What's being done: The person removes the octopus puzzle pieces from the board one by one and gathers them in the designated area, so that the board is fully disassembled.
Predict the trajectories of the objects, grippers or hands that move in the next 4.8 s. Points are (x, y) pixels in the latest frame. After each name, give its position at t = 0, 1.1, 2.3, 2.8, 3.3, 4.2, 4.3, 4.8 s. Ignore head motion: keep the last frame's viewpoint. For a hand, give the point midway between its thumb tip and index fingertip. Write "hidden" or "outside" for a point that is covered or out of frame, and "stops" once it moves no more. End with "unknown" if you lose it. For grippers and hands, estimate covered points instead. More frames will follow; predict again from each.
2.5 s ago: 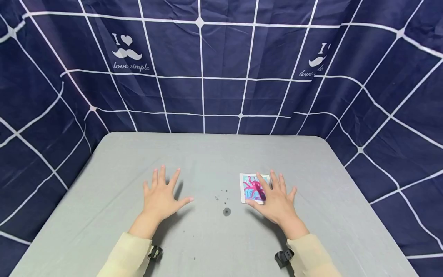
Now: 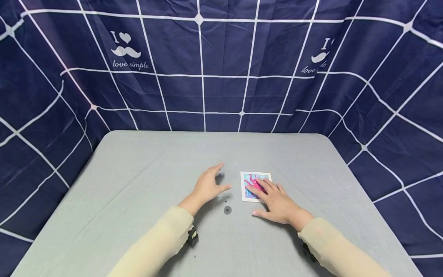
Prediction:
left hand: (234, 175) (248, 175) (251, 176) (251, 175) (251, 173) (252, 175) stops

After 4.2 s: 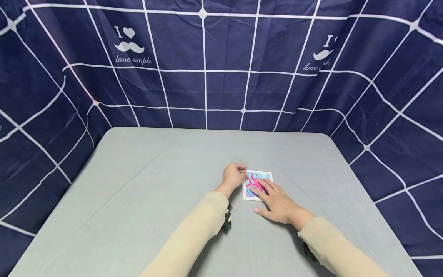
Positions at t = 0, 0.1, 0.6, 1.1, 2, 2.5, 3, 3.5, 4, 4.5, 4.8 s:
light blue and pink corner puzzle piece: (249, 176) (249, 176) (250, 175) (247, 174) (229, 174) (215, 171) (205, 170) (202, 172) stops
left hand: (254, 173) (254, 173) (254, 175) (251, 174) (234, 173) (219, 170) (208, 170) (206, 171) (205, 171) stops

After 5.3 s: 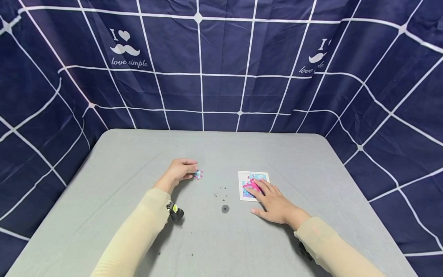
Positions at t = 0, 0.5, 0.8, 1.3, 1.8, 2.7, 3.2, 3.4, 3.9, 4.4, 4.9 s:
left hand: (203, 167) (215, 168) (224, 169) (237, 172) (248, 174) (254, 176) (255, 176) stops

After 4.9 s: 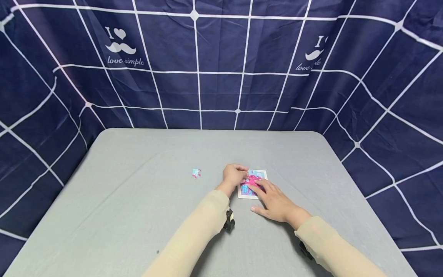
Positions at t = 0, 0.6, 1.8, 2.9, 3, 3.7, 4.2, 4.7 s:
wide blue and pink edge puzzle piece: (251, 173) (249, 173) (222, 170) (214, 172) stops
left hand: (255, 173) (252, 173) (224, 168) (215, 171) (215, 171) (212, 169) (216, 167) (229, 168)

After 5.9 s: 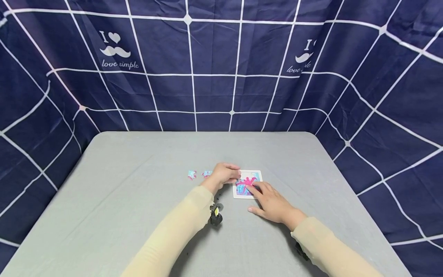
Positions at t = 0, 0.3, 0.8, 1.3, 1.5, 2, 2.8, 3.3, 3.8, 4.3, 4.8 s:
blue and magenta corner puzzle piece: (255, 176) (255, 176) (255, 176) (255, 176) (255, 176) (255, 176) (256, 176) (256, 176) (250, 175) (239, 173) (230, 173)
left hand: (247, 171) (250, 171) (256, 173) (258, 173) (258, 173) (258, 172) (260, 175) (259, 176) (253, 173) (243, 170) (234, 171)

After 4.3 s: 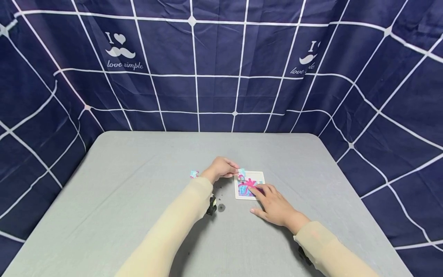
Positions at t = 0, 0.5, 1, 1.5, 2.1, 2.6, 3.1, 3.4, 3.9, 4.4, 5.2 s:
blue and magenta corner puzzle piece: (242, 174) (233, 174) (230, 175) (229, 175) (228, 176) (228, 176) hidden hidden hidden hidden hidden
left hand: (245, 171) (236, 171) (233, 173) (233, 173) (230, 171) (234, 170) (242, 174) (245, 177) stops

